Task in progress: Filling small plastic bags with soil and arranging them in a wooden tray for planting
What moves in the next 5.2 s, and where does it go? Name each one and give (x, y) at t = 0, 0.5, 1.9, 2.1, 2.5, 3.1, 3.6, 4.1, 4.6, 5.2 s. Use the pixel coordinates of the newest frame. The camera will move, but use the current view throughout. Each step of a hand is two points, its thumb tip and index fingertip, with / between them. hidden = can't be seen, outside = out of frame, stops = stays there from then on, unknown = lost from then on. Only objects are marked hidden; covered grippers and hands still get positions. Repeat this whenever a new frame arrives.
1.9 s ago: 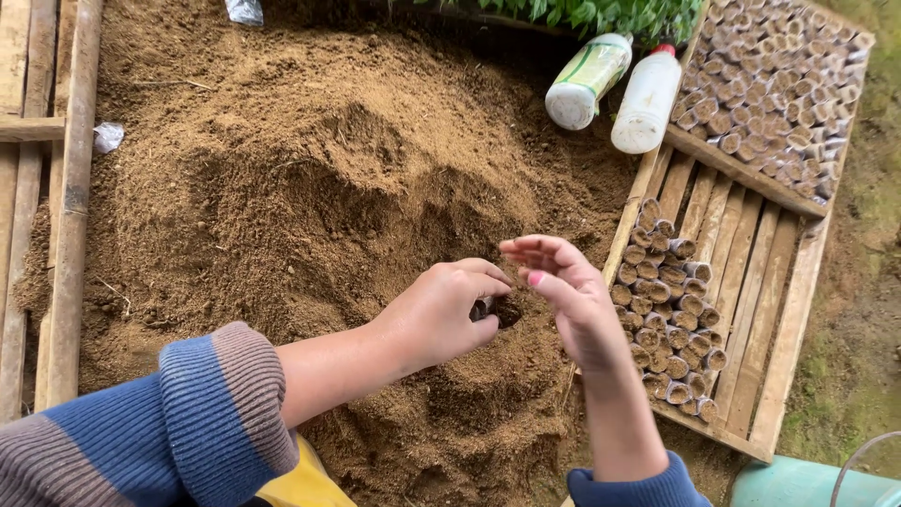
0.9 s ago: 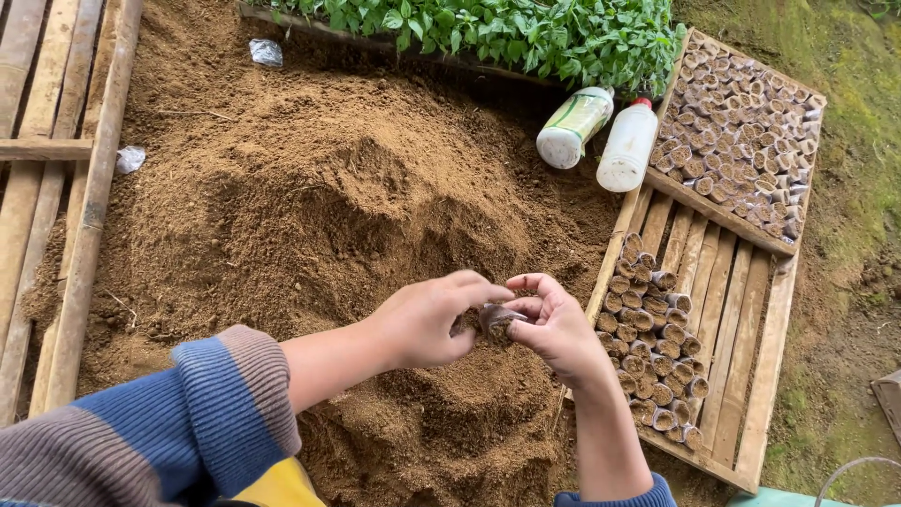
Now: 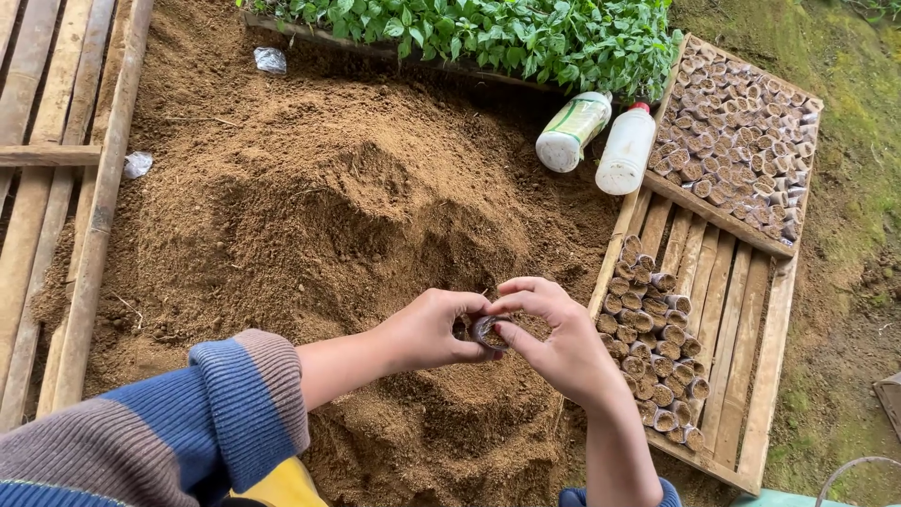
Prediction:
small plastic soil bag: (490, 332) (479, 327) (481, 366) (480, 364) (478, 363) (480, 348) (469, 328) stops
left hand: (494, 359)/(494, 334) (482, 352)/(482, 329) (485, 394)/(481, 368) (487, 394)/(481, 368) (488, 391)/(480, 367) (485, 378)/(483, 352) (471, 349)/(477, 326) stops
right hand: (498, 325)/(489, 313) (505, 310)/(500, 308) (546, 276)/(550, 317) (546, 279)/(545, 321) (540, 283)/(535, 324) (538, 290)/(540, 304) (481, 326)/(505, 327) (473, 329)/(495, 325) (469, 341)/(489, 328) (477, 337)/(483, 327)

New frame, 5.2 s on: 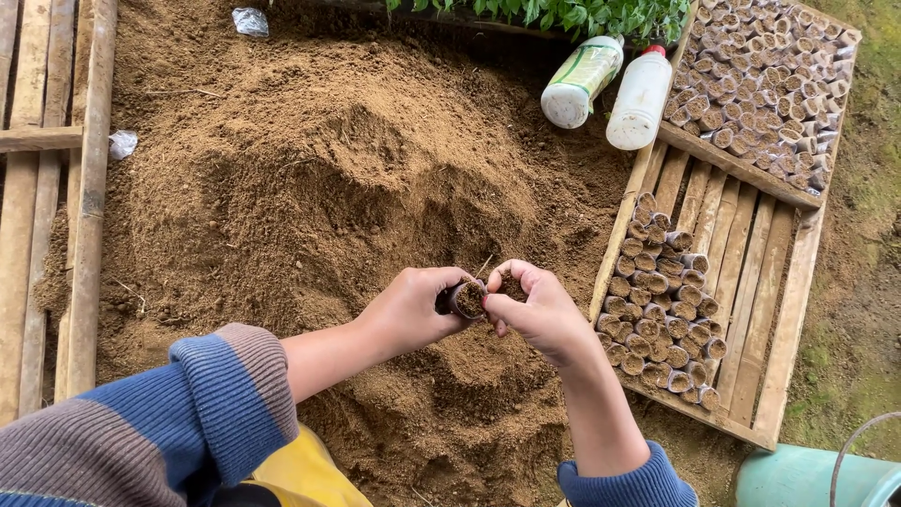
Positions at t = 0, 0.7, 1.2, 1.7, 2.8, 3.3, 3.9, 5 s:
small plastic soil bag: (470, 299) (472, 311) (472, 319) (468, 316) (474, 334) (514, 376) (504, 386) (498, 369)
left hand: (470, 319)/(478, 296) (468, 330)/(476, 308) (472, 336)/(476, 318) (472, 335)/(468, 321) (490, 353)/(483, 340) (507, 398)/(527, 367) (510, 412)/(510, 384) (501, 395)/(505, 368)
right hand: (482, 305)/(488, 294) (496, 273)/(500, 272) (497, 270)/(488, 290) (475, 282)/(467, 304) (483, 415)/(476, 321) (524, 463)/(509, 377) (525, 442)/(510, 396) (519, 418)/(505, 374)

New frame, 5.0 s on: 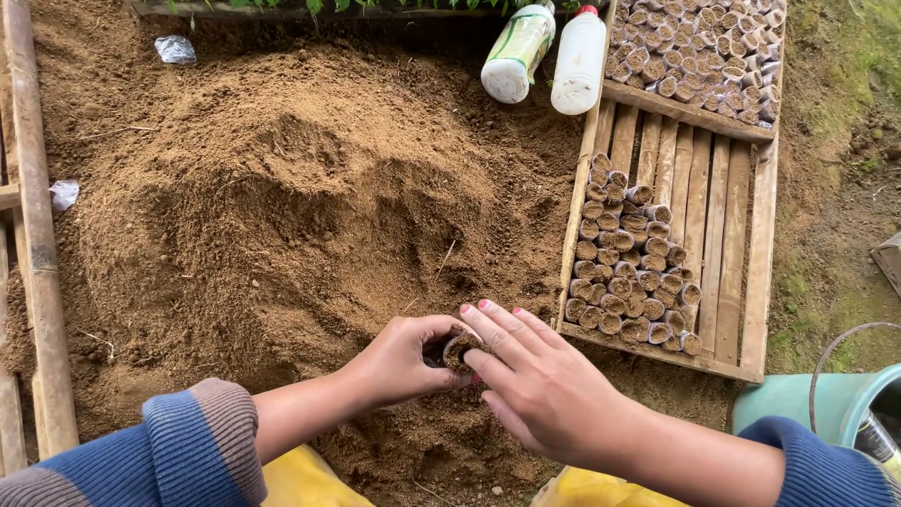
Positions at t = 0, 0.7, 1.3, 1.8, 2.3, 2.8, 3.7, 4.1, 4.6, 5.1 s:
small plastic soil bag: (462, 353) (454, 358) (454, 360) (446, 355) (448, 355) (448, 354) stops
left hand: (471, 377)/(471, 351) (455, 375)/(467, 344) (466, 377)/(462, 362) (455, 374)/(459, 359) (460, 374)/(471, 348) (456, 373)/(459, 356) (453, 374)/(465, 350) (456, 372)/(449, 360) (442, 371)/(452, 355) (444, 368)/(453, 352)
right hand: (486, 397)/(467, 357) (489, 414)/(445, 356) (492, 413)/(448, 347) (491, 413)/(444, 353) (490, 410)/(446, 347) (488, 413)/(443, 350) (488, 413)/(446, 345) (486, 415)/(445, 346) (487, 410)/(441, 353) (484, 415)/(437, 356)

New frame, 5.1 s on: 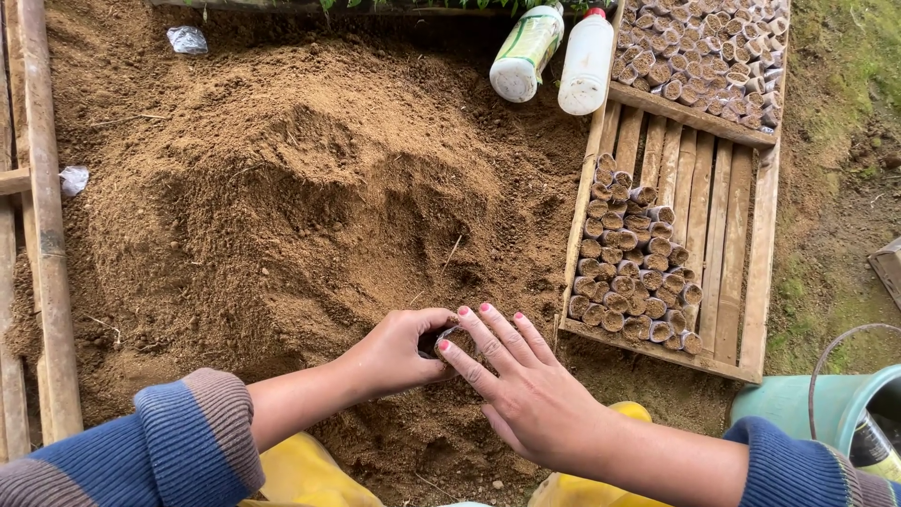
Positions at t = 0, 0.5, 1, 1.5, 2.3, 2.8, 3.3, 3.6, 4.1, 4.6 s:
small plastic soil bag: (446, 345) (446, 345) (448, 346) (447, 347) (445, 351) (444, 351) (443, 350) (443, 347) (448, 342) (466, 327)
left hand: (449, 360)/(458, 345) (447, 361)/(464, 338) (459, 364)/(455, 349) (462, 366)/(460, 347) (451, 368)/(450, 353) (452, 367)/(451, 352) (445, 365)/(460, 345) (442, 364)/(449, 353) (462, 362)/(465, 342) (475, 353)/(482, 323)
right hand: (487, 406)/(444, 346) (487, 407)/(443, 347) (487, 406)/(447, 343) (485, 408)/(450, 340) (484, 412)/(448, 344) (485, 410)/(446, 346) (489, 409)/(442, 348) (488, 408)/(441, 350) (485, 402)/(450, 331) (493, 375)/(469, 301)

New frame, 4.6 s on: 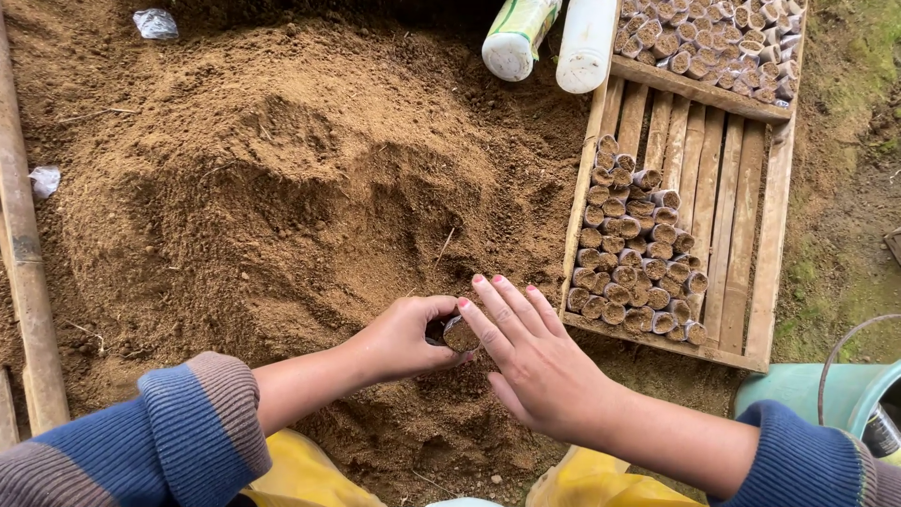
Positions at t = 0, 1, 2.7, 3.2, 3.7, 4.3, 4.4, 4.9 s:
small plastic soil bag: (459, 334) hidden (669, 227) (659, 231) (673, 201) stops
small plastic soil bag: hidden (483, 296) hidden hidden (378, 328) (451, 254) (448, 252) (444, 249)
left hand: (471, 357)/(478, 324) (498, 311)/(514, 274) unknown
right hand: (490, 380)/(462, 305) (577, 290)/(559, 278) (680, 227)/(669, 209) (675, 222)/(671, 216) (653, 237)/(623, 221) (467, 269)/(454, 241) (461, 266)/(452, 240) (460, 256)/(449, 231)

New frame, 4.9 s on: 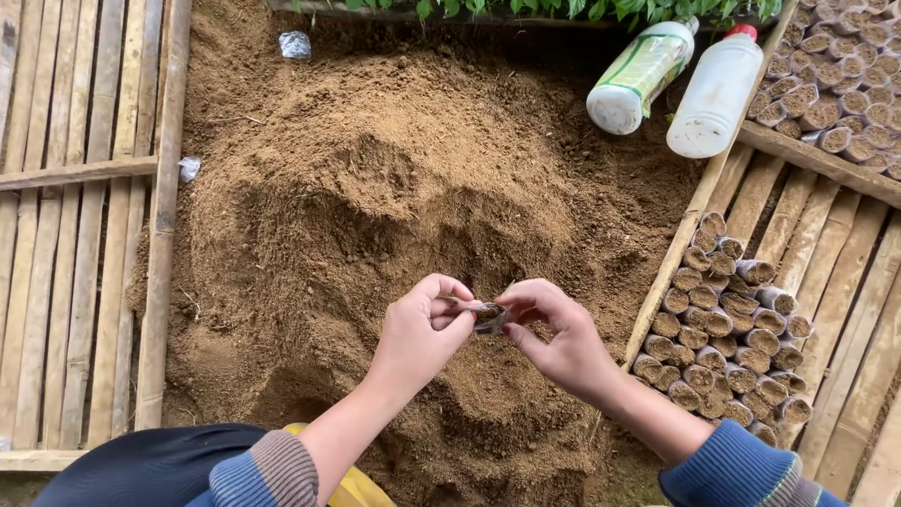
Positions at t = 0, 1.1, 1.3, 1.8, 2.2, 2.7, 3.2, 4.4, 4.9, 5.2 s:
small plastic soil bag: (489, 318) (486, 318) (483, 321) (496, 339) (509, 347) (514, 348) (516, 347) (525, 349) (515, 346) (516, 346)
left hand: (471, 322)/(476, 301) (467, 326)/(486, 313) (470, 339)/(486, 323) (493, 354)/(501, 332) (515, 360)/(521, 338) (522, 360)/(526, 336) (522, 362)/(524, 335) (523, 368)/(527, 334) stops
right hand: (504, 327)/(498, 302) (495, 375)/(503, 370) (516, 351)/(530, 357) (548, 259)/(545, 298) (561, 263)/(560, 314) (561, 269)/(556, 318) (561, 278)/(558, 318) (578, 277)/(572, 316) (521, 348)/(516, 333) (515, 348)/(513, 337)

